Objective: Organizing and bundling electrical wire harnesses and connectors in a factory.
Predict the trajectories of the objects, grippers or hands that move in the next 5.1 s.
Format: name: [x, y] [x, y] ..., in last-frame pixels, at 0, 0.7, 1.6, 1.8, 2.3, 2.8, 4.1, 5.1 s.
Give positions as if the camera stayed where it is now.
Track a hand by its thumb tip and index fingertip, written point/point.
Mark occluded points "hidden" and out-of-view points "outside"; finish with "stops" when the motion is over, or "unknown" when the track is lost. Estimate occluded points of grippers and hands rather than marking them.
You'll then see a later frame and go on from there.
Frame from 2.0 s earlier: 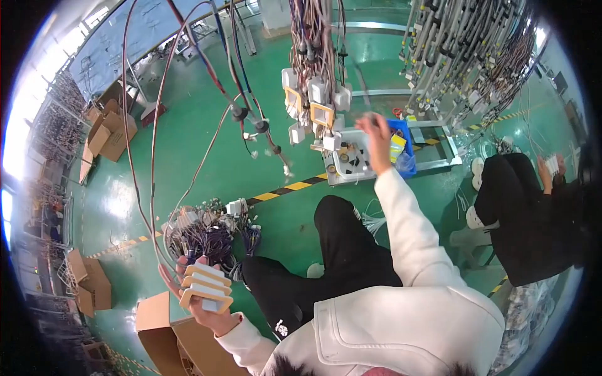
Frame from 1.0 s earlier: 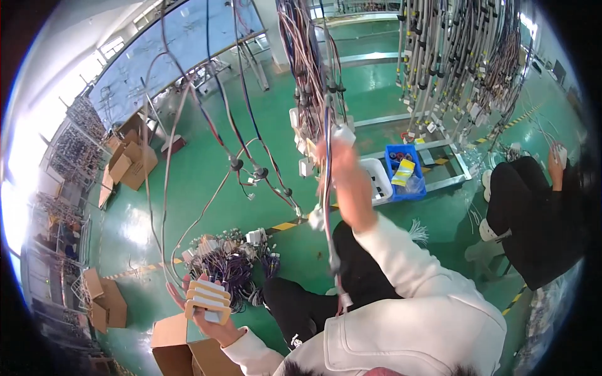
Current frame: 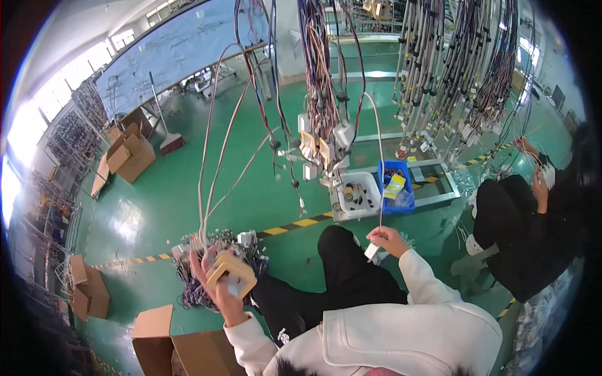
bunch of wire harnesses with white and tan boxes: [230, 274] [305, 252] [311, 251] [313, 243] [311, 245] [296, 239] [297, 242] [310, 248]
wire harness with white box: [376, 250] [323, 271] [323, 263] hidden hidden hidden hidden hidden
left hand: [225, 275]/[195, 249] [309, 251]/[286, 224] [331, 261]/[295, 220] [332, 256]/[298, 214] [327, 253]/[295, 214] [306, 246]/[271, 212] [304, 256]/[268, 221] [324, 269]/[279, 227]
right hand: [371, 237]/[370, 236] [313, 234]/[321, 240] [311, 225]/[315, 227] [309, 219]/[310, 218] [304, 214]/[297, 200] [329, 241]/[314, 237] [321, 262]/[315, 256] [315, 266]/[314, 212]

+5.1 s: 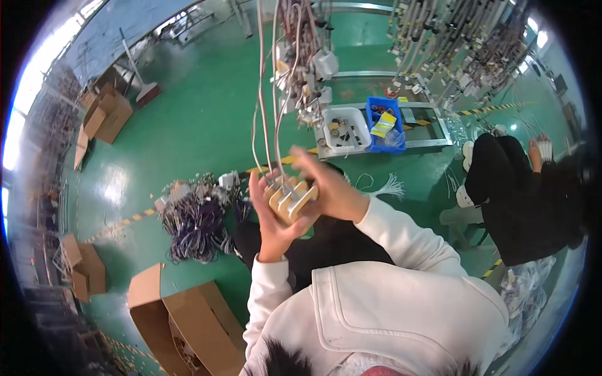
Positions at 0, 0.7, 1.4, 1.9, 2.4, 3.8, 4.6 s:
bunch of wire harnesses with white and tan boxes: [291, 197] [280, 215] [230, 233] [199, 250] [199, 259] [177, 251] [185, 253]
wire harness with white box: [325, 63] [325, 63] [320, 63] [381, 144] [358, 111] [245, 15] [552, 189]
left hand: [309, 223]/[254, 174] [298, 224]/[262, 181] [189, 228]/[192, 201] [155, 252]/[167, 220] [151, 246]/[166, 226] [144, 250]/[137, 230] [164, 267]/[146, 226]
right hand: [298, 217]/[295, 154] [282, 235]/[282, 186] [312, 69]/[322, 62] [381, 123]/[375, 124] [363, 92]/[359, 73] unknown

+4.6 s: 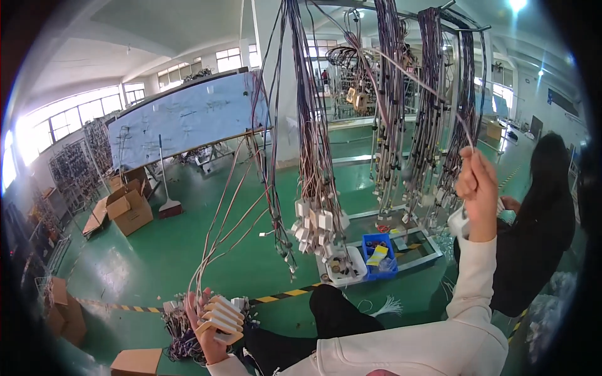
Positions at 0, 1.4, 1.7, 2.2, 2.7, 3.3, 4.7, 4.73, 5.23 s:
bunch of wire harnesses with white and tan boxes: [222, 318] [308, 275] [310, 275] [310, 268] [320, 270] [321, 277] [312, 282] [313, 282] [317, 290]
wire harness with white box: [459, 222] [332, 266] [323, 263] [319, 267] [321, 270] [319, 275] hidden hidden hidden
left hand: [206, 318]/[191, 294] [315, 272]/[293, 261] [310, 266]/[298, 261] [304, 268]/[300, 260] [309, 270]/[306, 258] [337, 287]/[309, 262] [315, 292]/[298, 262] [315, 292]/[299, 262] [314, 294]/[310, 266]
right hand: [478, 157]/[461, 155] [326, 254]/[331, 250] [326, 268]/[321, 249] [313, 289]/[324, 252] [319, 287]/[326, 259] [318, 293]/[327, 262] [325, 258]/[319, 246] [325, 258]/[319, 246] [312, 275]/[308, 276]

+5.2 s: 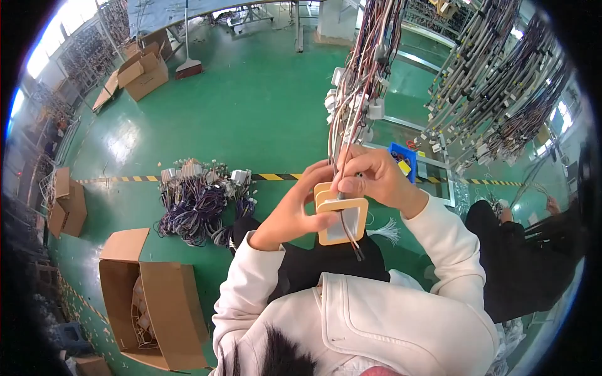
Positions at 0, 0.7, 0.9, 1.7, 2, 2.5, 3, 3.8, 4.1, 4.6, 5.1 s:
bunch of wire harnesses with white and tan boxes: [340, 211] [335, 187] [336, 182] [341, 179] [338, 181] [343, 183] [353, 192] [347, 189] [352, 192] [360, 189] [359, 189]
left hand: [334, 217]/[337, 169] [327, 179]/[330, 155] [330, 180]/[328, 150] [368, 217]/[300, 142] [360, 214]/[301, 141] [358, 227]/[295, 142] [369, 226]/[321, 149] [362, 219]/[332, 167] [368, 231]/[338, 168] [367, 223]/[344, 189] [366, 223]/[348, 190]
right hand: [341, 190]/[334, 187] [356, 217]/[346, 216] [352, 214]/[350, 207] [344, 196]/[380, 139] [333, 206]/[341, 143] [347, 217]/[342, 147] [357, 219]/[343, 157] [342, 217]/[343, 159] [347, 221]/[347, 152] [354, 217]/[356, 153] [360, 206]/[357, 164]

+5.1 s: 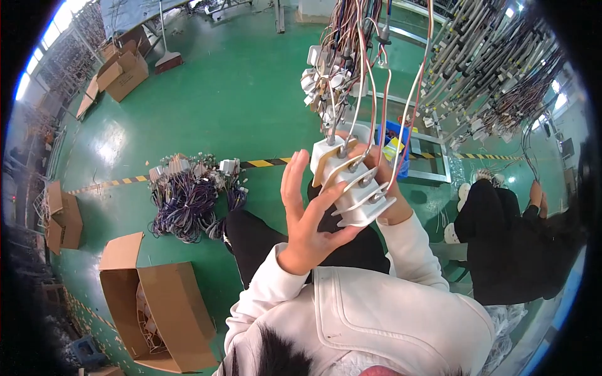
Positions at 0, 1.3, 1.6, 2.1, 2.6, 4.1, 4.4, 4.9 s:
bunch of wire harnesses with white and tan boxes: [352, 181] [340, 179] [316, 184] [176, 101] [147, 5] hidden hidden hidden
left hand: [361, 218]/[340, 184] [384, 111]/[375, 91] [312, 4]/[326, 18] outside/[200, 12] outside/[184, 7] unknown
right hand: [354, 201]/[349, 152] [335, 204]/[332, 154] [309, 199]/[305, 148] [322, 1]/[309, 7] outside unknown

